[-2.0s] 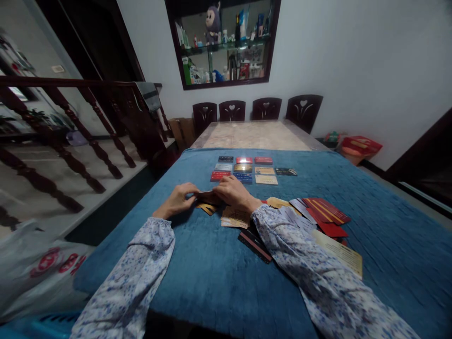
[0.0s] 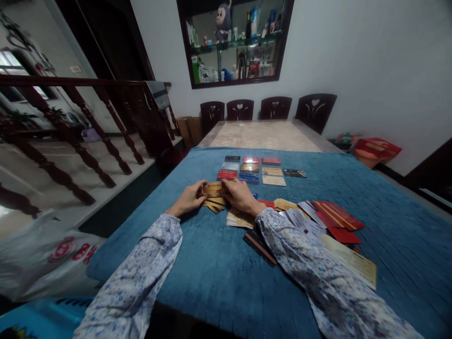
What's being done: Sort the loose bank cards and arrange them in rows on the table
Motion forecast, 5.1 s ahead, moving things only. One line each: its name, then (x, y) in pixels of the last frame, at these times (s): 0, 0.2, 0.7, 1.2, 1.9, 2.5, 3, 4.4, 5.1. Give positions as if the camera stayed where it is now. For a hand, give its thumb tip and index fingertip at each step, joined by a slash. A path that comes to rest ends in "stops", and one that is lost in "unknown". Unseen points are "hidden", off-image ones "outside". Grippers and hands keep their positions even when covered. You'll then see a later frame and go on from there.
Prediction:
gold bank card: (214, 189) (214, 189) (215, 189) (216, 189) (222, 185) (236, 174) (248, 165) stops
left hand: (205, 198)/(208, 185) (204, 198)/(208, 184) (204, 198)/(208, 184) (205, 198)/(210, 186) (209, 193)/(215, 185) (224, 182)/(229, 175) (236, 173)/(239, 167) (240, 170)/(243, 166) (240, 171)/(242, 167)
right hand: (225, 194)/(220, 181) (225, 194)/(220, 181) (225, 195)/(222, 185) (226, 195)/(224, 187) (231, 192)/(230, 185) (246, 183)/(245, 177) (255, 174)/(254, 170) stops

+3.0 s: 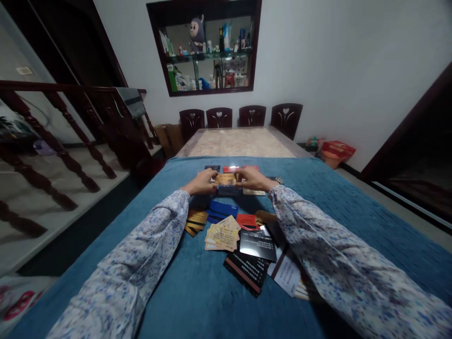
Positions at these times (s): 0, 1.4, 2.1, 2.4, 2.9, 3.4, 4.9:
left hand: (216, 186)/(218, 179) (221, 182)/(224, 177) (221, 182)/(223, 178) (220, 183)/(223, 176) (217, 179)/(220, 174) (208, 184)/(213, 182) (182, 222)/(189, 217)
right hand: (235, 186)/(234, 181) (238, 182)/(238, 179) (238, 183)/(238, 180) (239, 184)/(237, 178) (241, 181)/(238, 175) (237, 180)/(234, 183) (202, 227)/(201, 215)

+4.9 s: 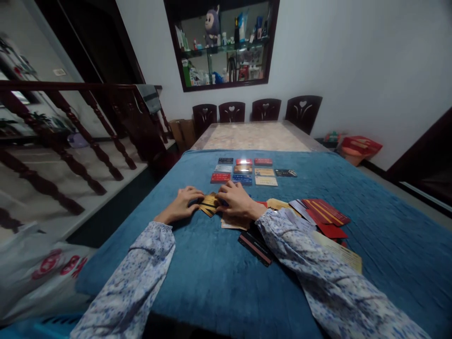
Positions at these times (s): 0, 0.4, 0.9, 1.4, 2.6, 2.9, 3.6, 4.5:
left hand: (199, 205)/(205, 202) (200, 207)/(207, 202) (201, 207)/(207, 202) (198, 201)/(204, 202) (200, 201)/(203, 192) (201, 199)/(204, 190) stops
right hand: (217, 210)/(216, 200) (217, 214)/(219, 205) (218, 210)/(219, 207) (220, 199)/(222, 203) (224, 198)/(216, 191) (222, 199)/(216, 190) (223, 196)/(218, 184) (224, 200)/(221, 189)

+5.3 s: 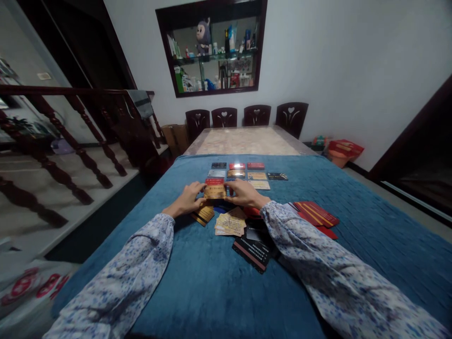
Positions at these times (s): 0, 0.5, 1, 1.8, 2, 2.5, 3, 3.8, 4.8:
gold bank card: (215, 191) (225, 184) (233, 175) (236, 172) stops
left hand: (203, 199)/(208, 188) (214, 191)/(219, 182) (223, 182)/(226, 175) (227, 177)/(230, 171) (228, 177)/(229, 172) (227, 177)/(229, 173) (228, 178)/(229, 173) (225, 175)/(227, 171) (207, 184)/(210, 187)
right hand: (226, 199)/(224, 190) (235, 191)/(234, 184) (242, 182)/(241, 178) (245, 177)/(244, 174) (244, 177)/(244, 175) (243, 179)/(243, 176) (245, 178)/(243, 176) (245, 176)/(245, 173) (234, 182)/(231, 183)

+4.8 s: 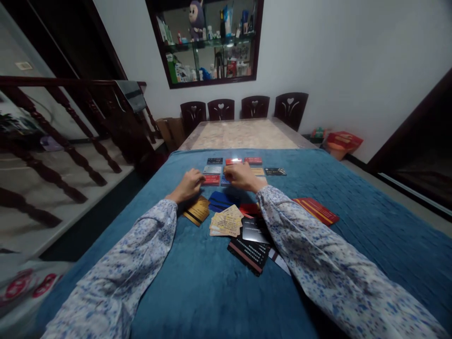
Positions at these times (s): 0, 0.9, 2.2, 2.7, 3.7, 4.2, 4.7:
left hand: (202, 181)/(205, 184) (183, 205)/(188, 208) (186, 221)/(193, 213) (186, 212)/(189, 212) (186, 212)/(191, 201) (187, 210)/(191, 199) (188, 211)/(190, 195)
right hand: (230, 179)/(227, 180) (212, 202)/(212, 204) (201, 225)/(206, 219) (204, 212)/(208, 215) (211, 209)/(203, 198) (211, 208)/(203, 197) (209, 205)/(206, 193)

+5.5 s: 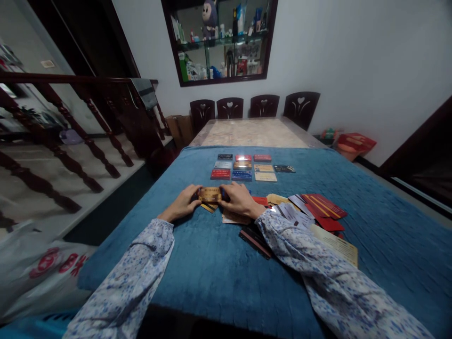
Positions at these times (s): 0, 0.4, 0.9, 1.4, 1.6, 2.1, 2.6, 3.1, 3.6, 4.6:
gold bank card: (210, 194) (212, 193) (216, 189) (227, 179) (231, 175) (239, 168) (241, 165) stops
left hand: (201, 201)/(205, 189) (202, 200)/(207, 190) (204, 195)/(209, 186) (215, 184)/(221, 176) (220, 181)/(225, 174) (228, 174)/(231, 168) (232, 169)/(234, 164) stops
right hand: (220, 201)/(221, 195) (221, 200)/(223, 195) (225, 197)/(226, 190) (237, 186)/(236, 178) (240, 182)/(240, 176) (248, 174)/(247, 170) (249, 168)/(249, 165) (251, 167)/(249, 163) (252, 168)/(249, 167) (250, 169)/(250, 168)

